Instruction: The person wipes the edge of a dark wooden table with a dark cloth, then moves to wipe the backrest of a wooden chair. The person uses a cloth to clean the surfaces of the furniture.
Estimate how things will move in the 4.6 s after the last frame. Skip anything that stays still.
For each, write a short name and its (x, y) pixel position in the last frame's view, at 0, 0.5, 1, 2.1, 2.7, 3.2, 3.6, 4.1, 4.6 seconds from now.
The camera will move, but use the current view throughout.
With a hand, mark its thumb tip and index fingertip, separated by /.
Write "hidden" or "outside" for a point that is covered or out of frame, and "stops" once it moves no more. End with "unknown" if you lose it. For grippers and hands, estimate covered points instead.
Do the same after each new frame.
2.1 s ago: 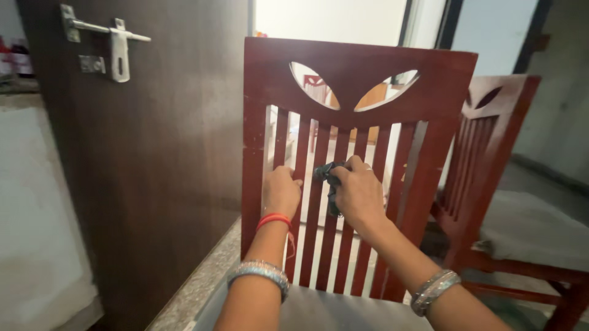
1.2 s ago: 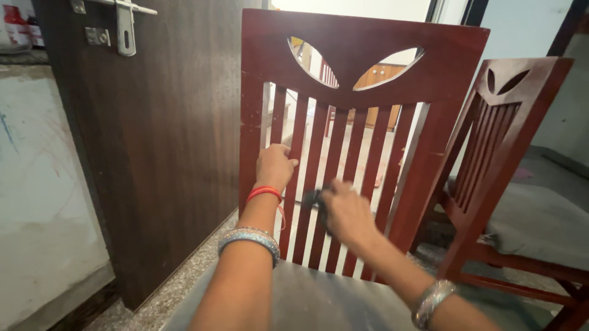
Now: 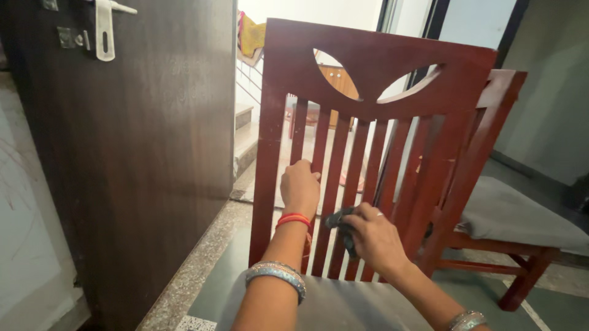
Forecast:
dark cleaning cloth: (342, 226) (335, 246) (366, 158) (381, 155) (370, 163) (366, 174) (361, 171) (354, 175) (354, 182)
left hand: (315, 173)/(310, 169) (312, 170)/(305, 164) (336, 144)/(326, 133) (371, 152)/(374, 133) (359, 158)/(363, 144) (354, 171)/(361, 154) (341, 173)/(349, 153) (333, 182)/(341, 170) (335, 186)/(342, 168)
right hand: (354, 232)/(344, 223) (348, 253)/(339, 244) (380, 163)/(373, 149) (382, 162)/(377, 147) (378, 167)/(373, 155) (376, 177)/(369, 163) (370, 176)/(365, 165) (364, 181)/(359, 169) (363, 188)/(357, 176)

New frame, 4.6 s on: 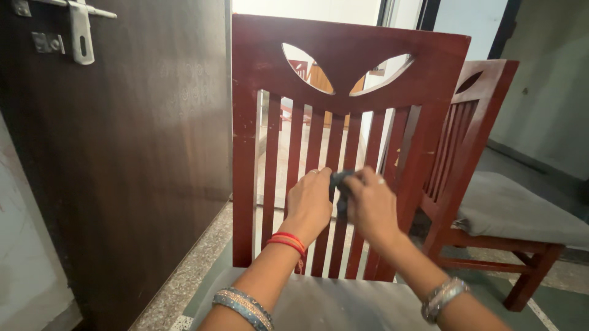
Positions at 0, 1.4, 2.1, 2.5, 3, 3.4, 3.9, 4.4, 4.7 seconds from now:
dark cleaning cloth: (341, 188) (341, 223) (337, 229) (338, 238) (347, 236) (376, 137) (376, 146) (370, 155) (372, 172)
left hand: (323, 192)/(329, 174) (323, 219)/(328, 208) (319, 222)/(324, 217) (322, 226)/(324, 221) (330, 217)/(332, 204) (358, 169)/(360, 150) (360, 169)/(360, 156) (354, 179)/(359, 166) (349, 187)/(355, 176)
right hand: (350, 193)/(345, 182) (352, 223)/(346, 212) (350, 236)/(344, 221) (350, 246)/(342, 233) (358, 239)/(348, 221) (386, 139)/(384, 124) (388, 147)/(384, 130) (383, 155)/(378, 139) (382, 169)/(375, 157)

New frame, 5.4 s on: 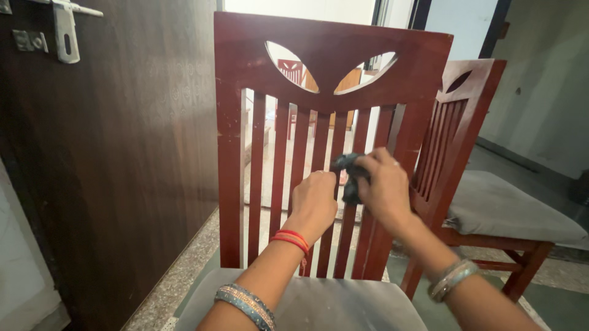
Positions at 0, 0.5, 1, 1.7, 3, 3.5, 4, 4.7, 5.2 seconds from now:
dark cleaning cloth: (351, 175) (351, 181) (348, 186) (343, 215) (332, 240) (350, 209) (374, 151) (378, 139) (382, 136)
left hand: (325, 197)/(331, 189) (324, 203)/(328, 196) (324, 210)/(326, 202) (322, 215)/(325, 210) (314, 222)/(317, 216) (325, 207)/(328, 199) (367, 171)/(375, 158) (361, 177)/(369, 166) (356, 182)/(364, 173)
right hand: (362, 177)/(356, 164) (361, 184)/(357, 170) (358, 187)/(355, 171) (352, 223)/(347, 208) (342, 243)/(336, 231) (362, 212)/(355, 195) (381, 155)/(377, 142) (384, 138)/(379, 124) (392, 135)/(387, 120)

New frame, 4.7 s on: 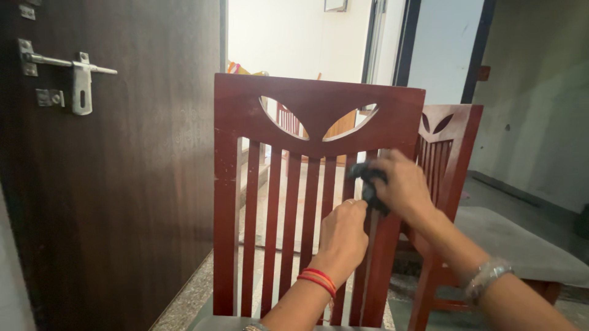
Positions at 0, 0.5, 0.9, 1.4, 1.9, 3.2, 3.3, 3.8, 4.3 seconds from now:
dark cleaning cloth: (370, 183) (373, 181) (364, 219) (364, 240) (361, 254) (370, 244) (368, 248) (369, 255) (361, 279)
left hand: (355, 221)/(362, 211) (351, 226)/(358, 217) (350, 234)/(356, 220) (349, 238)/(355, 226) (347, 244)/(351, 233) (343, 257)/(348, 250) (343, 260)/(347, 250) (342, 262)/(347, 254) (343, 267)/(343, 258)
right hand: (375, 182)/(370, 169) (382, 179)/(377, 166) (373, 221)/(367, 208) (370, 243)/(364, 228) (367, 256)/(362, 243) (378, 250)/(374, 237) (378, 258)/(373, 243) (379, 265)/(376, 250) (374, 292)/(365, 279)

